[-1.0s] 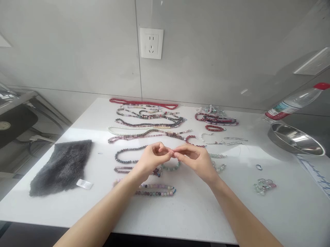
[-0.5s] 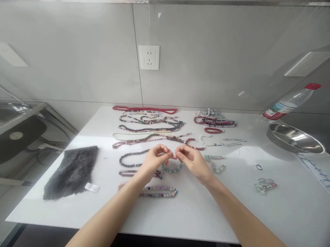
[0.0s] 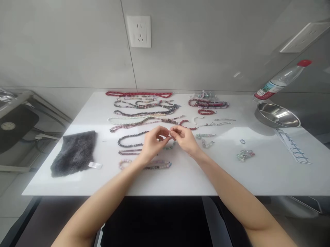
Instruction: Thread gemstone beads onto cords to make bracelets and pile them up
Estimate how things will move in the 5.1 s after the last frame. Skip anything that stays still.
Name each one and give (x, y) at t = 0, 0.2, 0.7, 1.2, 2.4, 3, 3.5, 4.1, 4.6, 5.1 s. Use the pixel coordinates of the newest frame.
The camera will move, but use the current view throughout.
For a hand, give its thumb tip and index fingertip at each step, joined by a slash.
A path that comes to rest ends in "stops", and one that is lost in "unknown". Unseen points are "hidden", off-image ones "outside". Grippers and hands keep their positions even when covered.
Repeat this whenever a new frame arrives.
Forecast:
left hand: (172, 137)/(169, 134) (170, 136)/(170, 133) (167, 137)/(172, 138) (169, 133)/(170, 136) (170, 133)/(168, 136) (166, 137)/(166, 138) (167, 136)/(167, 138) (169, 130)/(168, 133) stops
right hand: (169, 131)/(170, 133) (168, 131)/(170, 134) (169, 131)/(170, 134) (170, 129)/(170, 134) (173, 133)/(173, 137) (176, 135)/(173, 138) (175, 135)/(172, 138) (172, 128)/(172, 130) (170, 129)/(167, 128) (170, 130)/(171, 131)

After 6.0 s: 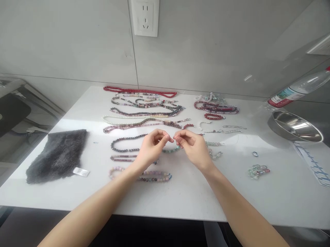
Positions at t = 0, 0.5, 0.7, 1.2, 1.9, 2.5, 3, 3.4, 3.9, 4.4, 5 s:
left hand: (170, 135)/(169, 138) (168, 134)/(168, 137) (170, 137)/(166, 137) (170, 138)/(169, 140) (164, 143)/(168, 144) (163, 144)/(167, 145) (165, 142)/(167, 143) (169, 134)/(169, 139) (175, 137)/(172, 140) (175, 138)/(171, 141) (170, 133)/(167, 137)
right hand: (175, 135)/(176, 140) (178, 133)/(178, 139) (176, 134)/(176, 140) (175, 141)/(174, 146) (179, 144)/(176, 148) (180, 144)/(175, 148) (177, 143)/(174, 147) (175, 136)/(174, 137) (175, 137)/(174, 136) (174, 138)/(173, 137) (168, 141)/(170, 135)

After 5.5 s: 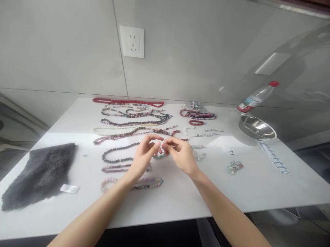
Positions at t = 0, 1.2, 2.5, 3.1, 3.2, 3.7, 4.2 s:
turquoise bead bracelet: (160, 155) (235, 175) (239, 173) (240, 169) (239, 168) (236, 171) (236, 171)
left hand: (160, 142)/(161, 140) (243, 183)/(240, 176) (238, 177)/(240, 175) (237, 178)/(239, 179) (237, 176)/(238, 178) (234, 183)/(228, 177) (178, 150)/(178, 151)
right hand: (162, 143)/(163, 148) (250, 173)/(240, 175) (249, 163)/(245, 165) (245, 159)/(243, 161) (245, 159)/(243, 160) (250, 159)/(248, 158) (227, 157)/(222, 155)

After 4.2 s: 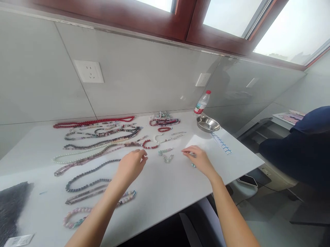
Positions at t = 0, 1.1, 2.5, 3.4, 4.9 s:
pale green bead bracelet: (167, 155) (164, 154) (132, 158) (128, 162) (134, 158)
left hand: (144, 157)/(146, 159) (158, 162)/(157, 163) (134, 157)/(135, 157) (132, 159)/(135, 158) (131, 160)/(133, 162)
right hand: (184, 153)/(182, 152) (170, 152)/(169, 154) (136, 154)/(136, 155) (135, 156)/(136, 160) (133, 156)/(137, 160)

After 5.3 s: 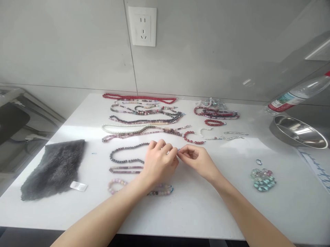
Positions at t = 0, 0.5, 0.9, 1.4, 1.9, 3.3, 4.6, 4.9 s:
left hand: (170, 153)/(173, 156) (176, 154)/(176, 155) (174, 154)/(176, 156) (173, 152)/(174, 154) (174, 149)/(173, 152) (179, 153)/(177, 156) stops
right hand: (177, 153)/(179, 156) (180, 153)/(182, 156) (179, 154)/(181, 158) (183, 150)/(181, 145) (180, 152)/(177, 154) (182, 152)/(182, 155) stops

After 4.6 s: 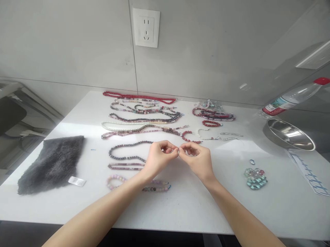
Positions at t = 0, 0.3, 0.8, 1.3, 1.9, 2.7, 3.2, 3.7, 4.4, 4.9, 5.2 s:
pale green bead bracelet: (178, 152) (179, 153) (178, 151) (178, 151) (177, 150) (173, 155) stops

